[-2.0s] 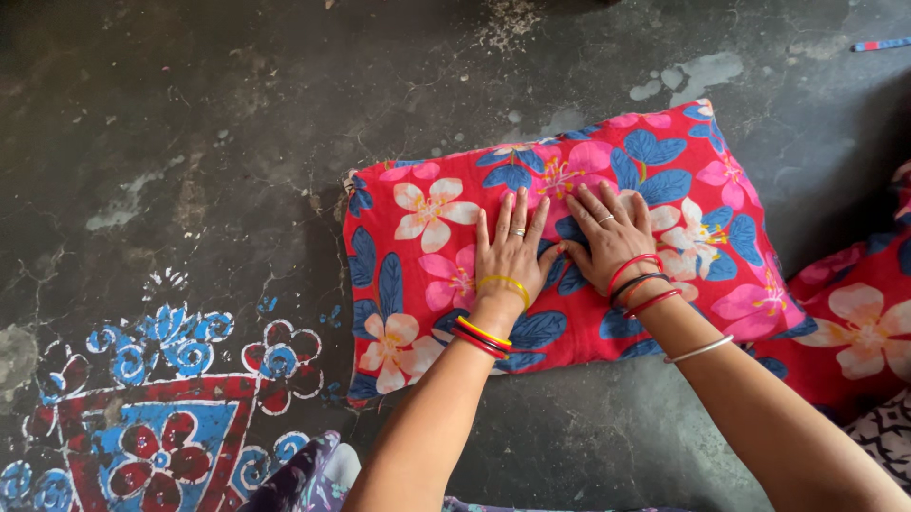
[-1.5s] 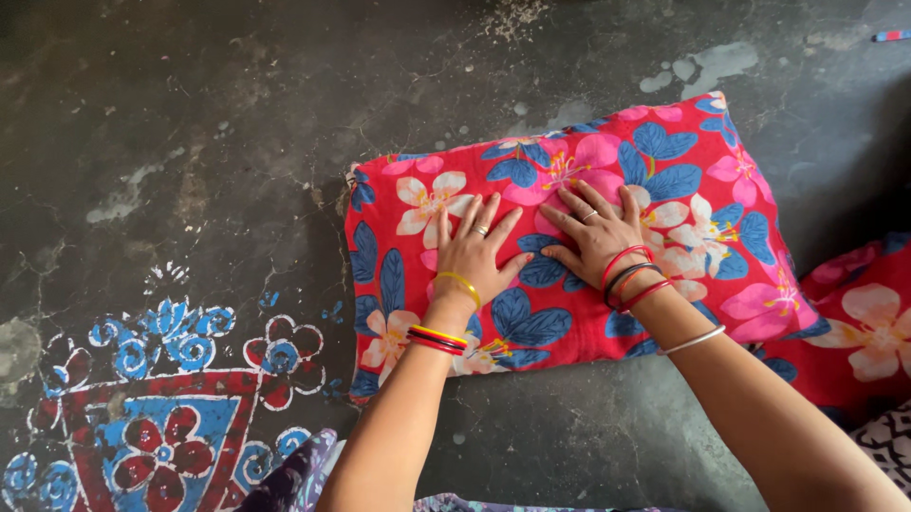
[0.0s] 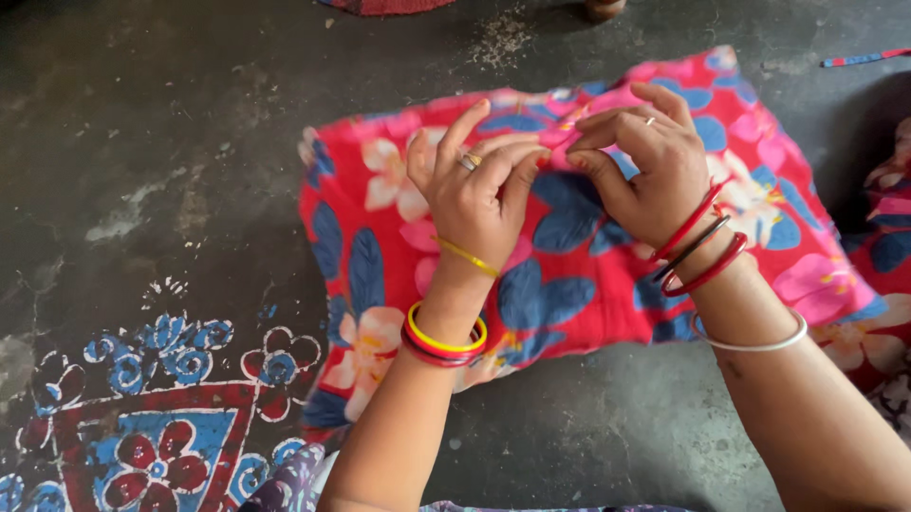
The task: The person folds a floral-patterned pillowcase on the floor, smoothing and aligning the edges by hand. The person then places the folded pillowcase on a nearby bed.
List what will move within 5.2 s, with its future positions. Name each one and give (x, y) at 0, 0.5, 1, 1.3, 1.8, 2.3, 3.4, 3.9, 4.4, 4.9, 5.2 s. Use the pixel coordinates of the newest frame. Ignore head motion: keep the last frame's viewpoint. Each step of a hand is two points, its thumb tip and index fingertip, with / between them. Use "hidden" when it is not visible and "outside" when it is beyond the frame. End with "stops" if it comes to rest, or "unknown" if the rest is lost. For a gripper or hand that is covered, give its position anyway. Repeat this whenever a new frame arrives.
red floral pillow: (576, 235) (571, 262) (572, 262) (573, 264) (606, 256) (572, 242) (571, 241) (580, 253) (564, 236) (555, 249) (557, 248)
left hand: (541, 152)/(543, 148) (556, 227)/(541, 194) (557, 248)/(550, 214) (553, 240)/(553, 225) (574, 189)/(577, 169) (587, 170)/(589, 159) (557, 237)/(556, 216) (554, 219)/(565, 207) (573, 170)/(577, 166) (556, 264)/(538, 203) (541, 257)/(537, 217)
right hand: (584, 149)/(593, 151) (590, 241)/(595, 199) (575, 249)/(577, 216) (580, 236)/(588, 224) (624, 180)/(633, 176) (605, 166)/(615, 160) (569, 234)/(566, 213) (588, 223)/(579, 204) (596, 161)/(597, 158) (564, 259)/(564, 195) (558, 257)/(555, 216)

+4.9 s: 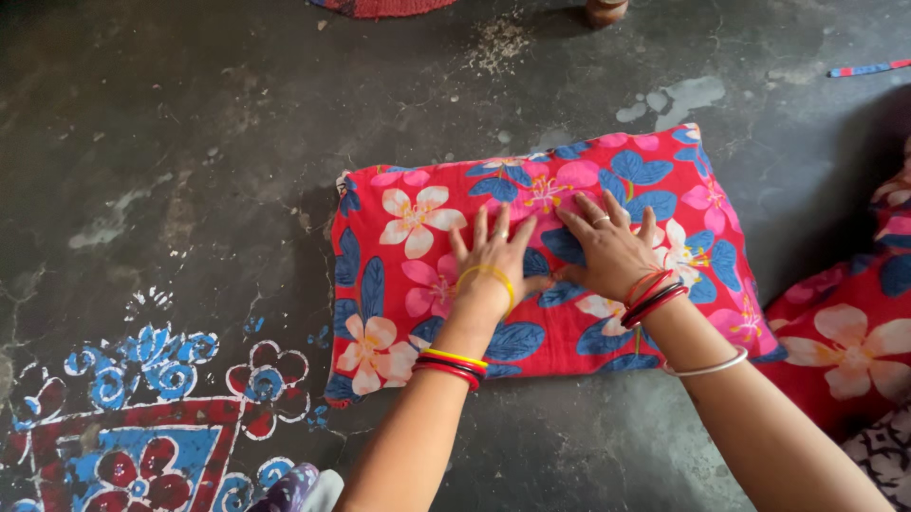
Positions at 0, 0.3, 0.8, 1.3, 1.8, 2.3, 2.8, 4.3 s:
red floral pillow: (548, 265) (551, 262) (553, 260) (572, 251) (551, 258) (547, 256) (513, 252) (544, 264)
left hand: (549, 281)/(531, 216) (534, 271)/(530, 229) (528, 244)/(529, 228) (548, 205)/(548, 184) (467, 260)/(450, 220) (453, 254)/(445, 246) (476, 208)/(467, 196) (542, 256)/(534, 240)
right hand: (558, 275)/(559, 208) (552, 271)/(550, 228) (564, 237)/(557, 221) (592, 185)/(589, 178) (523, 252)/(524, 217) (503, 257)/(507, 239) (567, 199)/(579, 193) (603, 242)/(607, 232)

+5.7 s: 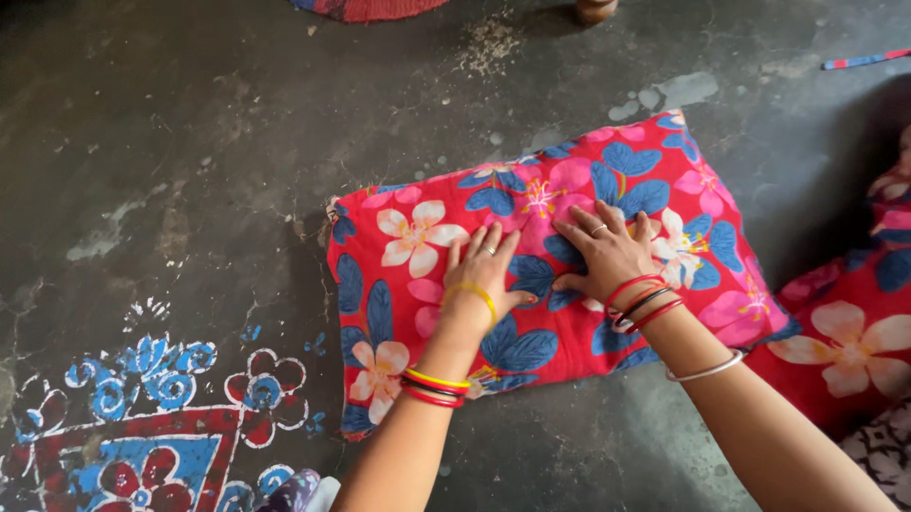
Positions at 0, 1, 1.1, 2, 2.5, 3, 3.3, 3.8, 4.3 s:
red floral pillow: (552, 270) (547, 262) (555, 244) hidden hidden hidden hidden hidden hidden
left hand: (534, 293)/(514, 228) (522, 265)/(522, 246) (520, 259)/(524, 238) unknown
right hand: (556, 290)/(558, 224) (552, 256)/(562, 244) (564, 249)/(573, 233) unknown

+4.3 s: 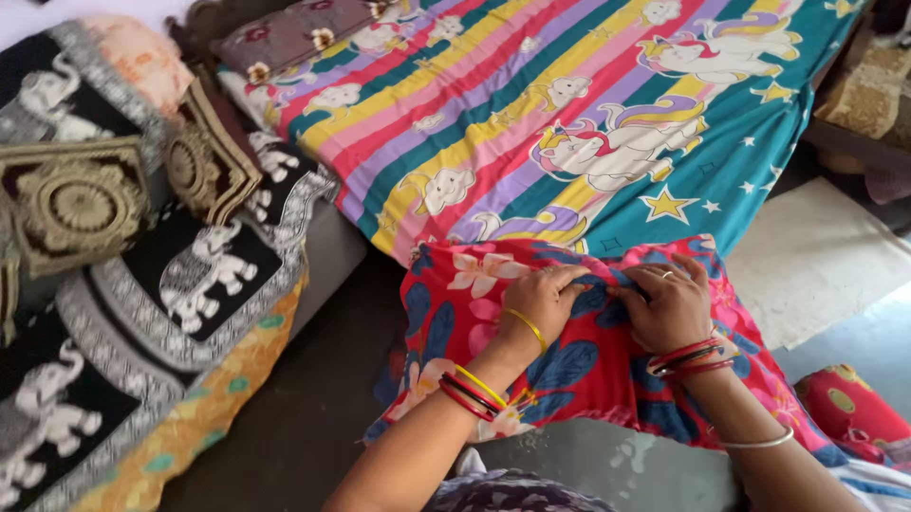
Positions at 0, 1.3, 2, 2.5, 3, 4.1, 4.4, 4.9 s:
red floral pillow: (591, 338) (569, 190) (571, 194) (579, 193) stops
left hand: (584, 285)/(586, 268) (585, 124)/(589, 115) (573, 122)/(589, 101) (587, 103)/(606, 76) (583, 110)/(606, 82) (574, 171)/(587, 146) (565, 194)/(573, 168) (572, 195)/(576, 174)
right hand: (614, 289)/(624, 278) (589, 123)/(597, 114) (577, 134)/(598, 114) (591, 116)/(614, 89) (587, 125)/(614, 98) (601, 190)/(614, 169) (594, 203)/(610, 179) (599, 195)/(606, 192)

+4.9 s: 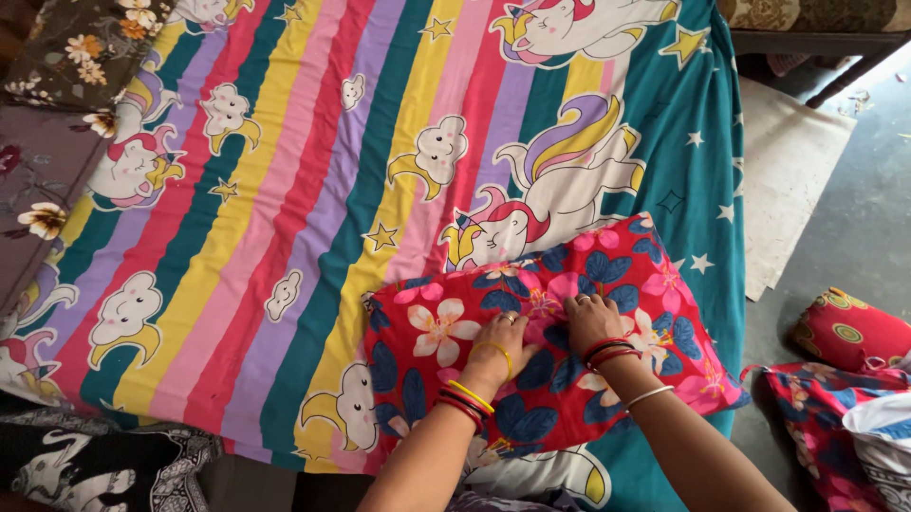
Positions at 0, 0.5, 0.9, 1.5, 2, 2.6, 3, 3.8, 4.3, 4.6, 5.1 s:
red floral pillow: (548, 346) (550, 350) (556, 357) (516, 368) (518, 338) (519, 334) (521, 330) (520, 376) (497, 421) (445, 463) outside
left hand: (538, 351)/(526, 314) (523, 340)/(518, 334) (523, 334)/(515, 326) (497, 284)/(492, 283) (500, 328)/(492, 306) (489, 320)/(488, 314) (483, 324)/(485, 319) (472, 339)/(477, 331) (440, 375)/(443, 365) (388, 411)/(389, 397) (280, 478)/(278, 462)
right hand: (566, 323)/(571, 312) (576, 318)/(573, 312) (590, 296)/(597, 292) (561, 260)/(568, 257) (543, 320)/(543, 290) (547, 320)/(549, 297) (554, 306)/(556, 300) (561, 311)/(566, 302) (538, 352)/(547, 342) (498, 375)/(506, 364) (389, 419)/(392, 411)

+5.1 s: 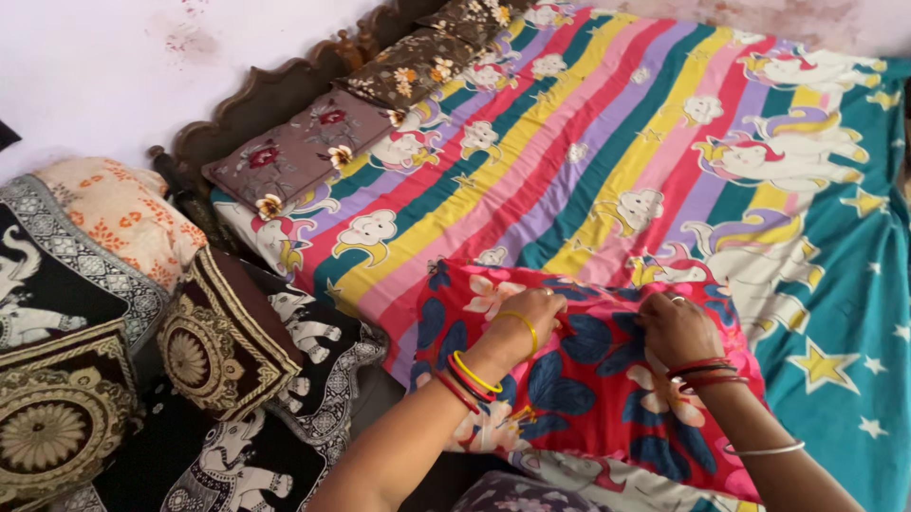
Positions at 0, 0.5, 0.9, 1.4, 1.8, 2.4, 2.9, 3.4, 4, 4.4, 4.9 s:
red floral pillow: (584, 373) (529, 317) (484, 257) (426, 222) (365, 178) (350, 177) (368, 197) (358, 185) (273, 91) (264, 98) (288, 121)
left hand: (556, 323)/(560, 312) (497, 284)/(497, 274) (455, 241)/(451, 231) (397, 206)/(393, 199) (352, 171)/(349, 166) (334, 172)/(332, 171) (347, 218)/(342, 211) (331, 188)/(328, 187) (234, 82)/(232, 79) (228, 91)/(229, 90) (280, 159)/(275, 151)
right hand: (644, 316)/(646, 314) (570, 259)/(572, 258) (511, 198)/(512, 202) (443, 164)/(444, 165) (389, 131)/(394, 131) (368, 131)/(370, 134) (386, 179)/(385, 161) (381, 150)/(385, 150) (298, 41)/(301, 41) (304, 80)/(306, 82) (335, 137)/(347, 137)

